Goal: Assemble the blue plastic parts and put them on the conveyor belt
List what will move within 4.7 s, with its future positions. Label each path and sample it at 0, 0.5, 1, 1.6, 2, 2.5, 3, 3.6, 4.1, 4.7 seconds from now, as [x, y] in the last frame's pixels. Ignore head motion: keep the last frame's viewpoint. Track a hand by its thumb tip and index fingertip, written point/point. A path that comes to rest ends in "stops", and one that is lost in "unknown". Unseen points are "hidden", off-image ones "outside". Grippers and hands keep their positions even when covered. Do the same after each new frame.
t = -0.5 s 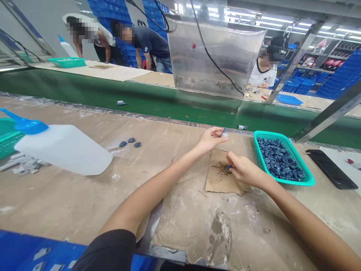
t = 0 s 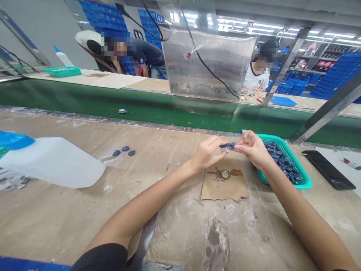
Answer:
blue and white plastic part: [224, 148] [227, 147] [232, 148] [221, 122] [240, 128] stops
dark blue oval plastic cap: [232, 145] [232, 145] [237, 147] [223, 122] [243, 128] stops
blue and white plastic part: [122, 111] [122, 111] [122, 111] [122, 111] [122, 111] [122, 111] [122, 111] [172, 122] [204, 129] [206, 138]
dark blue oval plastic cap: hidden hidden hidden hidden hidden hidden hidden [255, 141] [254, 144] [227, 161]
left hand: [227, 151]/[229, 144] [227, 150]/[229, 145] [226, 152]/[229, 149] [209, 127]/[211, 124] [209, 129]/[210, 126] [207, 131]/[208, 132] [202, 131]/[204, 123] [175, 121]/[178, 118] [212, 128]/[214, 128] [220, 139]/[221, 134]
right hand: [234, 146]/[244, 138] [232, 149]/[243, 145] [229, 153]/[240, 152] [259, 145]/[256, 146] [256, 147]/[254, 143] [258, 148]/[253, 144] [257, 145]/[254, 143] [257, 143]/[254, 142] [253, 146]/[251, 141] [227, 162]/[226, 161]

